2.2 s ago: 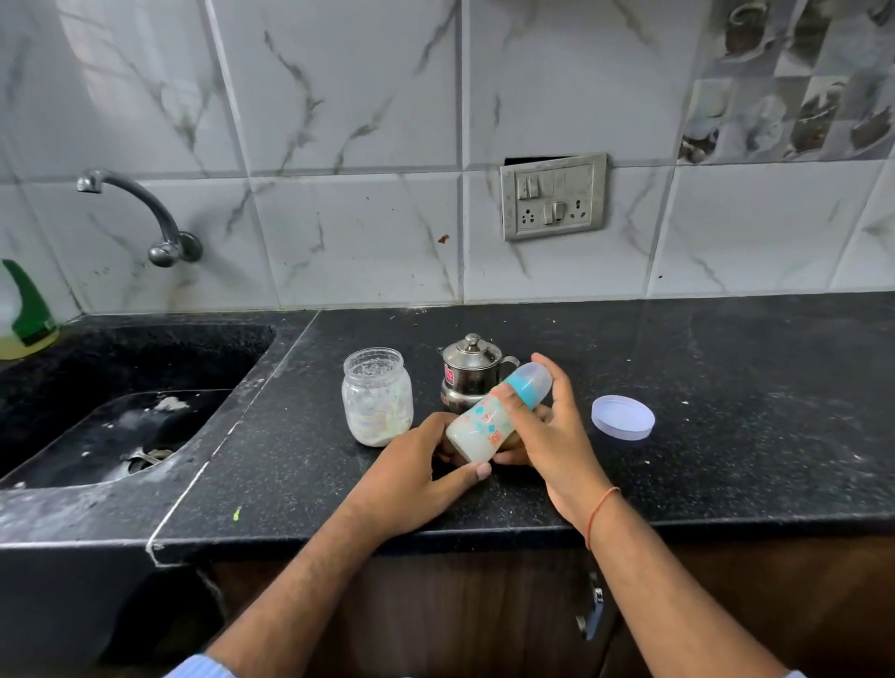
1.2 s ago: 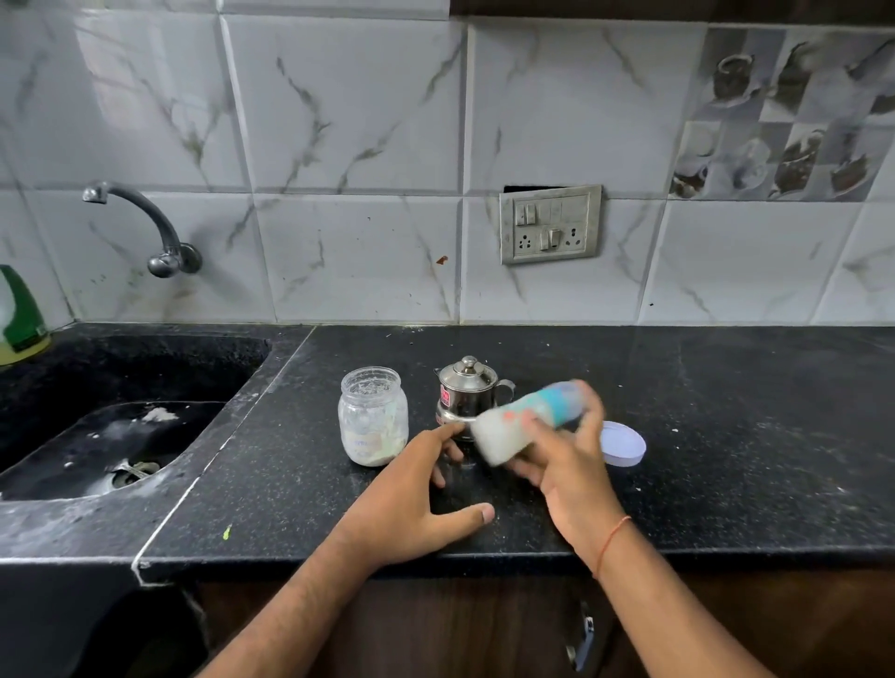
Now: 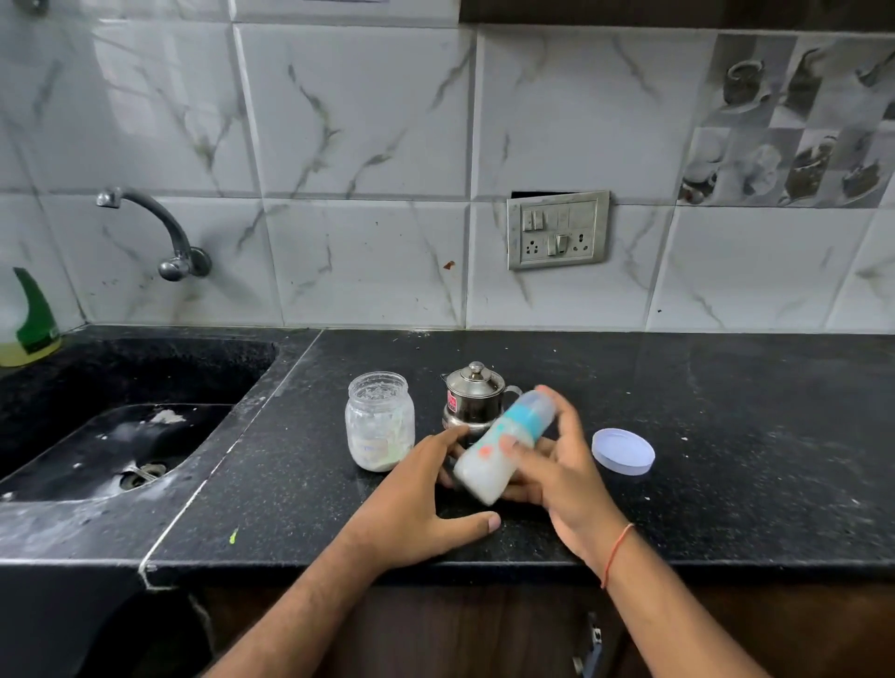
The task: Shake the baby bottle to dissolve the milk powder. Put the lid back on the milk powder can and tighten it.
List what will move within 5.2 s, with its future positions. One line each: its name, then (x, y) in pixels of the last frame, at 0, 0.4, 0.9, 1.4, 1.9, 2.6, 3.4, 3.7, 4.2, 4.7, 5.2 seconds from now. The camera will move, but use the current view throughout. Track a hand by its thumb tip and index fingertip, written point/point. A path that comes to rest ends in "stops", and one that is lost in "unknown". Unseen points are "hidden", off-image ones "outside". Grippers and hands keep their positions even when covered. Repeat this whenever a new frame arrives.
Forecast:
baby bottle with blue collar: (505, 446) (538, 431) (514, 446) (540, 432) (562, 447) (560, 417) (565, 411) stops
clear milk powder jar: (380, 424) (380, 424) (380, 424) (380, 424) (380, 424) (380, 424) (380, 424) (380, 424) (439, 456) (459, 467) (460, 470)
lavender jar lid: (622, 450) (622, 450) (622, 450) (622, 450) (622, 450) (622, 450) (622, 450) (622, 450) (592, 486) (511, 424) (456, 427)
left hand: (495, 520)/(470, 427) (494, 519)/(466, 426) (493, 517)/(466, 427) (492, 516)/(465, 426) (491, 510)/(466, 428) (488, 509)/(463, 427) (462, 480)/(451, 430) (414, 439)/(315, 387) (467, 499)/(429, 443) (499, 511)/(453, 439) (498, 525)/(456, 450)
right hand: (507, 433)/(540, 392) (528, 425)/(562, 392) (522, 431)/(551, 391) (537, 431)/(572, 392) (555, 460)/(572, 378) (557, 437)/(561, 357) (564, 436)/(576, 335) (594, 473)/(622, 388) (579, 513)/(581, 417) (510, 457)/(485, 351) (472, 453)/(427, 399)

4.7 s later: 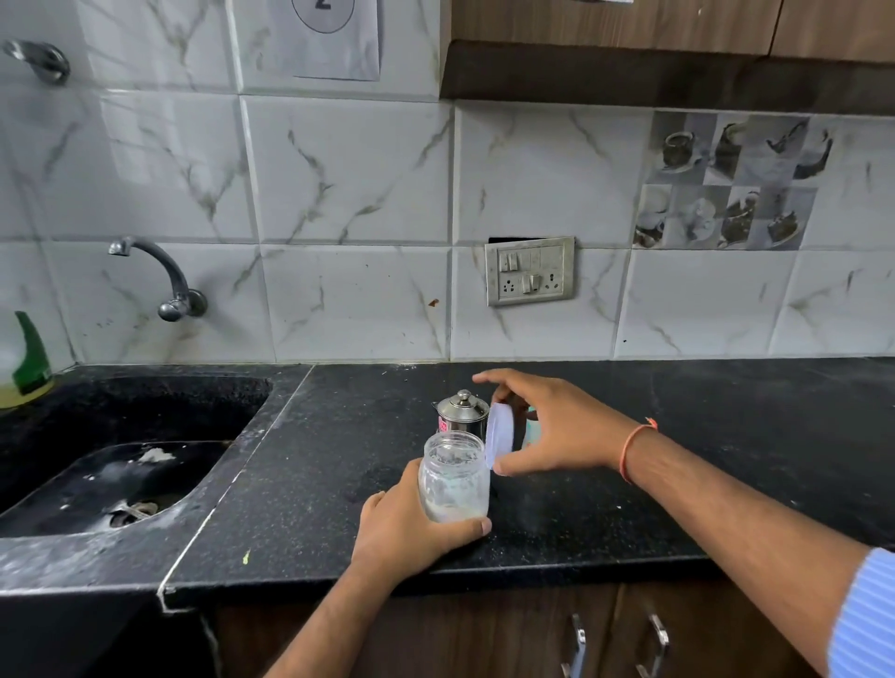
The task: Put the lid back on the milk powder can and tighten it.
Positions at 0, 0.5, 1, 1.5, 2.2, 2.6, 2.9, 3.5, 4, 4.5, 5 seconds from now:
lavender jar lid: (499, 436) (455, 441) (454, 443) (462, 447) (460, 443) (460, 443) (460, 442) (460, 443) (457, 446) (451, 447) (439, 439)
left hand: (491, 520)/(446, 460) (490, 533)/(450, 469) (490, 532)/(452, 478) (489, 531)/(452, 472) (489, 531)/(453, 471) (489, 532)/(452, 474) (489, 532)/(453, 470) (490, 531)/(451, 469) (489, 531)/(450, 472) (489, 527)/(440, 472) (478, 512)/(417, 472)
right hand: (498, 469)/(474, 379) (465, 469)/(424, 423) (453, 472)/(428, 430) (436, 434)/(507, 427) (446, 456)/(426, 408) (447, 456)/(421, 405) (436, 454)/(421, 402) (435, 455)/(429, 406) (450, 465)/(436, 426) (452, 469)/(444, 433) (444, 459)/(435, 406)

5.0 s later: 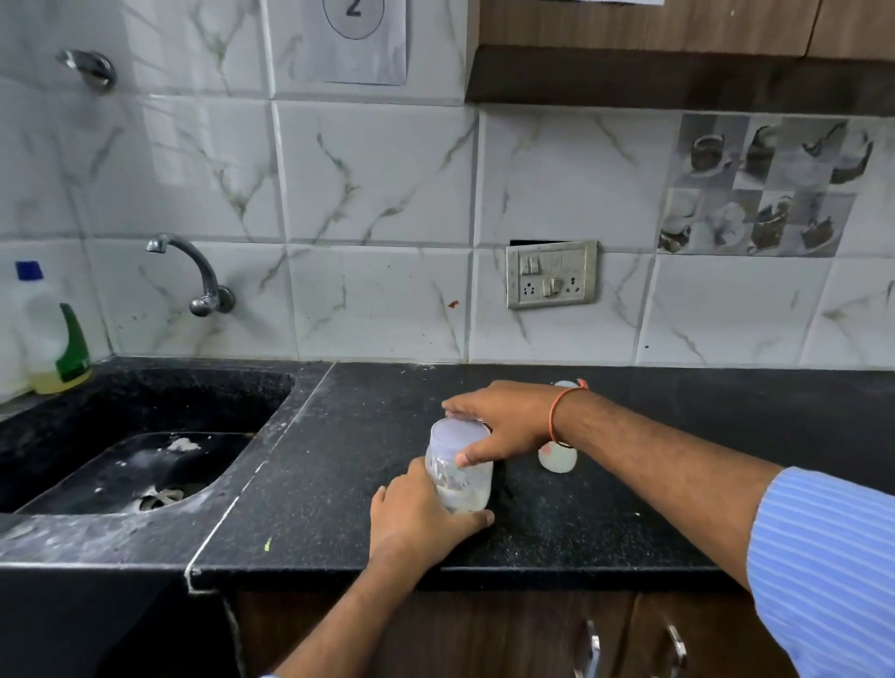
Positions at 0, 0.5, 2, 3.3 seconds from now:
clear milk powder jar: (459, 472) (399, 446) (415, 446) (415, 448)
lavender jar lid: (457, 436) (397, 414) (414, 413) (415, 415)
small steel pot with lid: hidden (478, 429) (490, 452) (490, 452)
left hand: (494, 512)/(434, 470) (424, 486)/(373, 428) (443, 487)/(394, 450) (438, 490)/(393, 447)
right hand: (462, 457)/(453, 404) (470, 417)/(474, 376) (504, 441)/(487, 381) (554, 473)/(573, 439)

